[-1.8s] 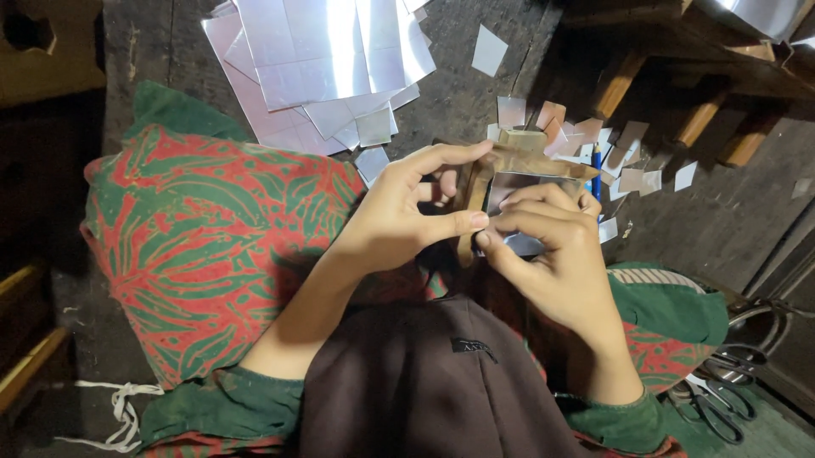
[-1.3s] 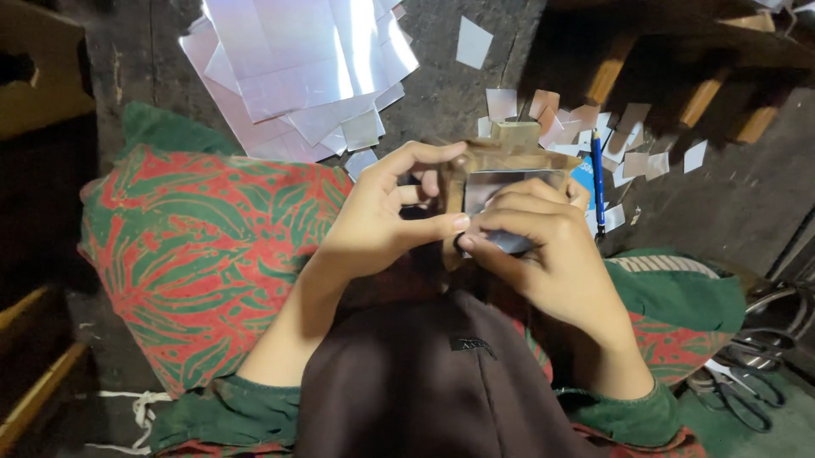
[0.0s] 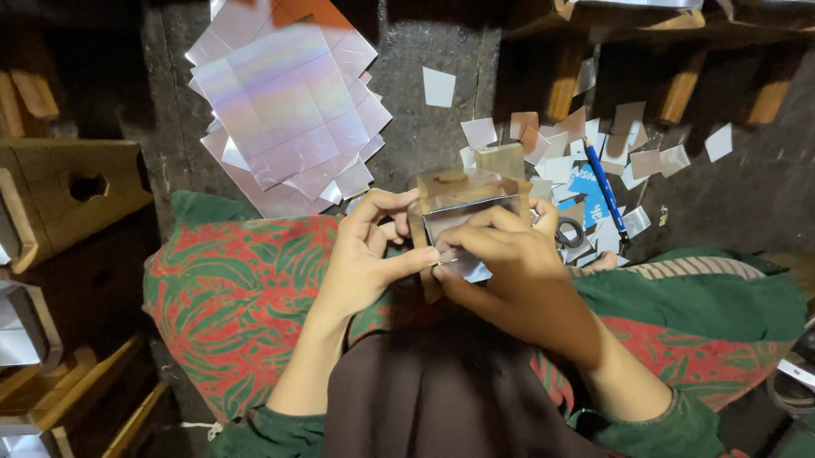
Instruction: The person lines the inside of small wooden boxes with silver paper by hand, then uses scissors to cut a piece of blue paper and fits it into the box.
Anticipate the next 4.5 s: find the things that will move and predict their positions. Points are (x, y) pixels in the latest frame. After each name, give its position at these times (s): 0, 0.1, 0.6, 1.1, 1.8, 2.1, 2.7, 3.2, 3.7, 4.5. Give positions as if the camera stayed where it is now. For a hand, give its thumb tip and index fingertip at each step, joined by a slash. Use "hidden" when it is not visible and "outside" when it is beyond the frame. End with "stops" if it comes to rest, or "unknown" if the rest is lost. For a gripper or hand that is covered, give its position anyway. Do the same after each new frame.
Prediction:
small wooden box: (467, 216) (469, 218) (466, 217) (451, 207) (445, 198) (448, 191) (441, 200) (453, 208) (461, 237) (470, 255)
folded silver paper liner: (471, 239) (471, 238) (468, 222) (453, 207) (448, 199) (449, 192) (440, 200) (452, 211) (461, 246) (471, 271)
left hand: (436, 255)/(418, 201) (434, 255)/(417, 200) (433, 232)/(416, 179) (425, 214)/(404, 156) (423, 210)/(405, 160) (423, 200)/(405, 164) (430, 216)/(407, 150) (445, 258)/(407, 159) (445, 291)/(414, 189) (441, 290)/(423, 211)
right hand: (440, 273)/(442, 252) (454, 263)/(453, 250) (462, 218)/(510, 133) (445, 200)/(492, 149) (445, 197)/(494, 140) (442, 192)/(499, 129) (462, 203)/(471, 128) (476, 207)/(513, 137) (498, 251)/(506, 195) (474, 312)/(497, 222)

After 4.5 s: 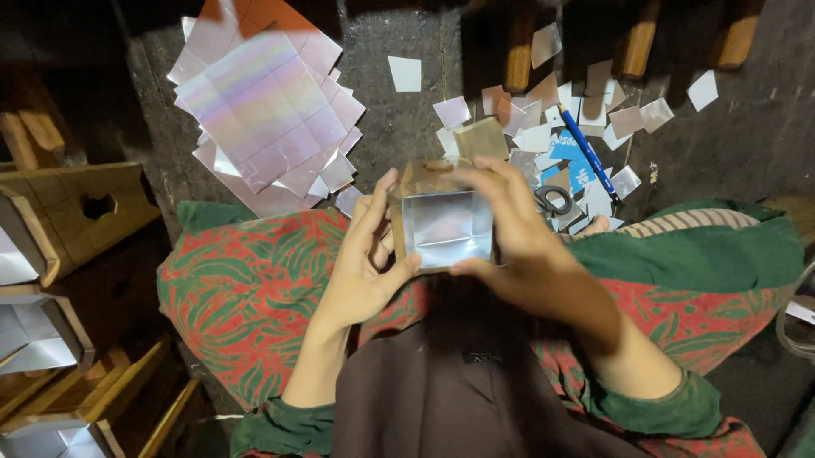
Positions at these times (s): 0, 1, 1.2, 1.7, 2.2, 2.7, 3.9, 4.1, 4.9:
small wooden box: (444, 214) (451, 217) (454, 218) (453, 219) (453, 220) (455, 228) (457, 219) (459, 219) (435, 206)
folded silver paper liner: (447, 230) (451, 233) (456, 233) (455, 234) (455, 236) (464, 243) (468, 241) (471, 241) (448, 225)
left hand: (420, 253)/(393, 176) (441, 274)/(394, 181) (447, 274)/(394, 185) (453, 271)/(380, 193) (454, 269)/(379, 197) (460, 281)/(391, 210) (466, 278)/(397, 214) (467, 284)/(400, 214) (453, 275)/(383, 188)
right hand: (456, 271)/(465, 177) (502, 244)/(498, 176) (503, 244)/(501, 175) (479, 282)/(506, 172) (487, 282)/(500, 171) (490, 287)/(508, 182) (496, 281)/(519, 179) (492, 279)/(517, 180) (469, 252)/(484, 159)

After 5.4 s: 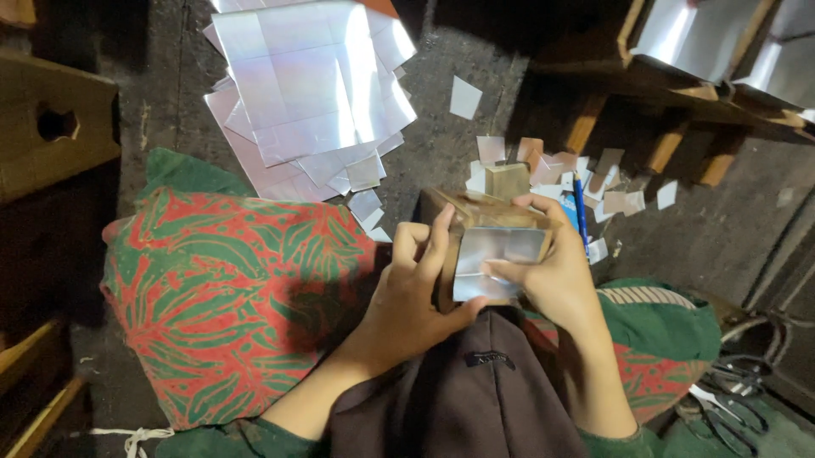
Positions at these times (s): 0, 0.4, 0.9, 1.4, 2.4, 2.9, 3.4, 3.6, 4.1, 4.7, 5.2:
small wooden box: (486, 244) (496, 246) (499, 246) (497, 221) (504, 198) (499, 192) (509, 182) (507, 199) (556, 216) stops
folded silver paper liner: (497, 263) (496, 251) (490, 231) (474, 204) (484, 192) (483, 182) (516, 187) (536, 204) (528, 194) (544, 237) (543, 251)
left hand: (487, 304)/(447, 207) (487, 293)/(449, 199) (474, 263)/(451, 181) (446, 201)/(414, 158) (424, 174)/(404, 168) (430, 178)/(429, 147) (440, 177)/(437, 147) (442, 178)/(443, 148) (485, 223)/(464, 173) (480, 216)/(478, 202) (504, 236)/(504, 233)
right hand: (483, 266)/(513, 205) (491, 255)/(521, 197) (493, 239)/(517, 188) (510, 226)/(524, 177) (541, 206)/(542, 175) (540, 201)/(548, 201) (481, 211)/(486, 218) (512, 240)/(523, 251) (502, 253)/(503, 249) (621, 257)/(607, 249) (596, 256)/(579, 250)

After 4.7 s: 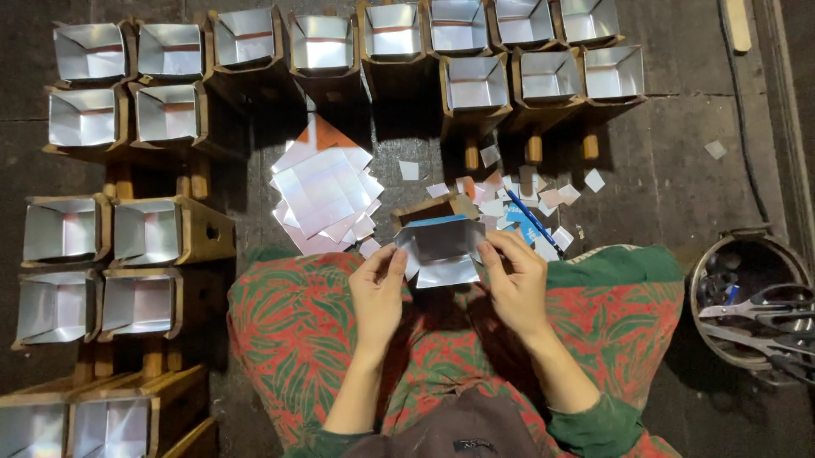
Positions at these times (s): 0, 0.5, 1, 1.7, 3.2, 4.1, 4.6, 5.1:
small wooden box: (433, 219) (433, 219) (433, 219) (433, 219) (424, 249) (420, 247) (420, 254) (403, 258)
folded silver paper liner: (441, 251) (443, 260) (433, 249) (427, 240) (421, 241) (419, 243) (418, 246) (410, 260)
left hand: (400, 253)/(401, 247) (407, 256)/(410, 255) (406, 250)/(403, 248) (399, 238)/(394, 237) (403, 239)/(378, 224) (407, 238)/(384, 219) (414, 253)/(387, 223) (419, 274)/(387, 233)
right hand: (484, 243)/(474, 242) (483, 252)/(473, 254) (465, 240)/(461, 237) (457, 229)/(454, 228) (416, 235)/(438, 204) (428, 251)/(438, 194) (429, 256)/(432, 195) (419, 250)/(403, 231)

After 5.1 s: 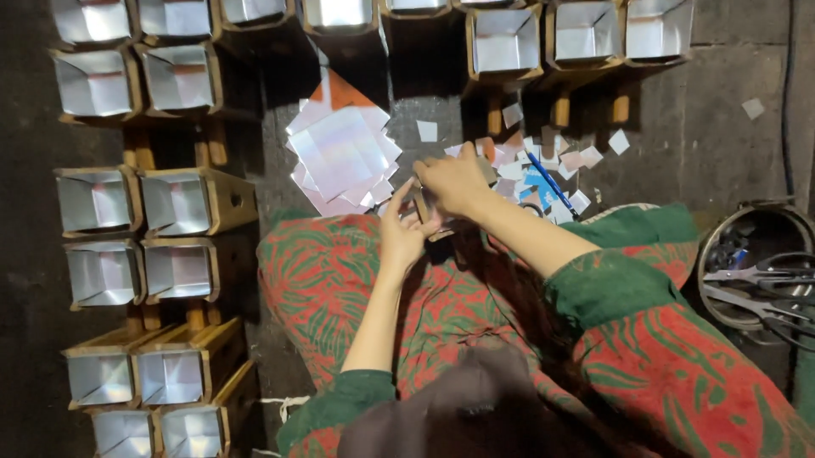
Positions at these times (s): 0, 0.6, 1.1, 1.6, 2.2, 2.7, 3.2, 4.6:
small wooden box: (429, 207) (449, 206) (450, 204) (447, 206) (448, 211) (446, 212) (445, 213) (455, 209)
folded silver paper liner: (433, 207) (450, 204) (451, 202) (449, 207) (449, 212) (446, 214) (445, 218) (458, 214)
left hand: (443, 223)/(410, 178) (436, 220)/(403, 192) (453, 223)/(415, 198) (452, 219)/(417, 196) (450, 206)/(415, 196) (441, 206)/(420, 181) (437, 207)/(420, 186) (444, 202)/(411, 170)
right hand: (442, 196)/(425, 176) (483, 178)/(485, 151) (462, 220)/(475, 179) (455, 213)/(468, 177) (450, 209)/(470, 176) (441, 209)/(463, 159) (451, 199)/(463, 155) (453, 203)/(458, 177)

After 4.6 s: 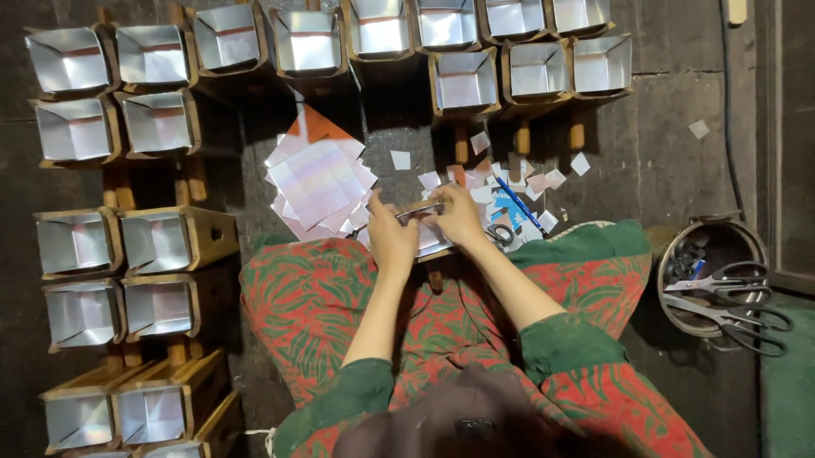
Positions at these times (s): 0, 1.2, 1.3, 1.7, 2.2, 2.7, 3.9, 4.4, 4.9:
left hand: (413, 223)/(379, 193) (419, 226)/(392, 214) (422, 228)/(395, 214) (422, 230)/(399, 216) (422, 228)/(400, 216) (422, 227)/(400, 215) (415, 196)/(405, 198) (397, 208)/(398, 190) (415, 242)/(397, 187)
right hand: (424, 222)/(428, 197) (423, 223)/(438, 197) (426, 223)/(436, 200) (430, 224)/(435, 203) (429, 225)/(434, 203) (428, 225)/(434, 204) (434, 212)/(432, 187) stops

